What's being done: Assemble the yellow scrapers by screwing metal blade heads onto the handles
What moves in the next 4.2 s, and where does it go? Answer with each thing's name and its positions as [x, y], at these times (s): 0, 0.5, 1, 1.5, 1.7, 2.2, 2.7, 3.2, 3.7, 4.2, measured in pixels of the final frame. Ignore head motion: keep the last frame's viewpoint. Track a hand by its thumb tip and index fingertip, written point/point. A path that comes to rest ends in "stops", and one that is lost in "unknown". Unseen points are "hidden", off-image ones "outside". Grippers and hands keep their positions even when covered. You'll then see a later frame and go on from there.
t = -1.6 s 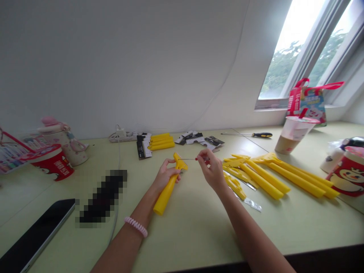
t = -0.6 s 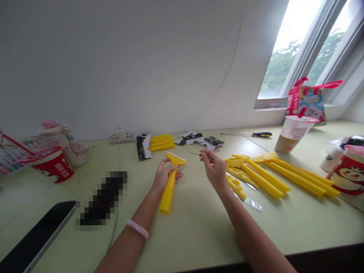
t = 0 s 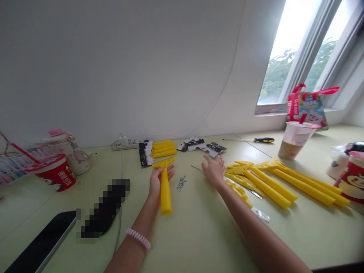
yellow scraper: [165, 184] [167, 182] [166, 174] [174, 175] [180, 183] [201, 191] [197, 188] [198, 198] [204, 203] [209, 212]
black and white cardboard sleeve: [214, 149] [209, 145] [206, 189] [200, 180] [194, 190] [194, 187] [191, 193] [197, 204] [194, 201] [189, 198]
left hand: [165, 169]/[165, 163] [165, 167]/[164, 164] [160, 166]/[161, 163] [167, 170]/[166, 170] [175, 174]/[173, 175] [177, 176]/[187, 172] [170, 173]/[182, 166] [170, 175]/[173, 167] [165, 175]/[175, 177] [173, 179]/[183, 172]
right hand: [204, 164]/[205, 157] [217, 149]/[215, 146] [216, 173]/[210, 163] [206, 174]/[205, 170] [203, 180]/[203, 176] [201, 177]/[203, 174] [202, 180]/[202, 172] [201, 184]/[202, 181] [200, 182]/[200, 179] [200, 179]/[199, 174]

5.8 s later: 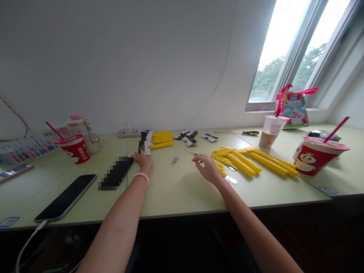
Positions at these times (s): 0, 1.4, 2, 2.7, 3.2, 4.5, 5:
yellow scraper handle: [237, 162] [242, 148] [177, 158] [174, 166] [175, 167] [174, 170] [175, 171]
metal scraper blade: [231, 180] [231, 180] [231, 180] [231, 180] hidden [213, 188] [215, 184]
left hand: [151, 154]/[146, 148] [168, 156]/[170, 152] [168, 149]/[173, 149] [164, 152]/[167, 153] stops
right hand: [198, 162]/[192, 162] [239, 146]/[242, 144] [183, 166]/[181, 157] [227, 173]/[229, 174] [229, 175]/[225, 177] [226, 190]/[226, 189] [227, 189]/[223, 186]

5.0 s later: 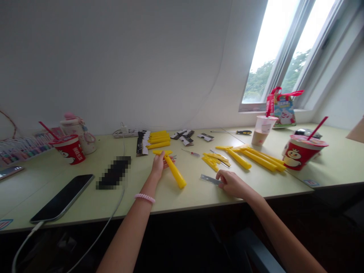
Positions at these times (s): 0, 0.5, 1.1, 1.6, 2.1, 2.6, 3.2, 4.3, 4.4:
yellow scraper handle: [173, 168] [174, 169] [176, 177] [176, 179] stops
metal scraper blade: [211, 180] [200, 161] [190, 146] [191, 147] [184, 145] [190, 147] [186, 144] [193, 156] [192, 156]
left hand: [165, 152]/[167, 153] [166, 152]/[169, 154] [174, 155]/[176, 157] [176, 157]/[178, 159] [176, 157]/[178, 159] stops
right hand: [222, 184]/[218, 182] [207, 167]/[208, 167] [187, 152]/[186, 152] [186, 154]/[186, 153] [186, 154]/[186, 153] [187, 154]/[187, 152] [190, 149]/[191, 147] [192, 147]/[191, 151] [192, 148]/[191, 151]

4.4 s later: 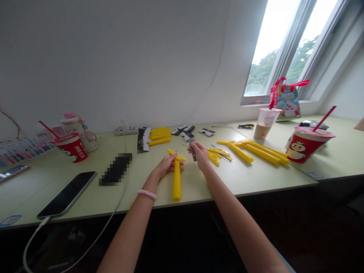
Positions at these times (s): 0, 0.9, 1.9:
metal scraper blade: [193, 151] [180, 148] [175, 149]
right hand: [192, 143]/[191, 146] [187, 148]/[190, 149] [181, 153]/[184, 152]

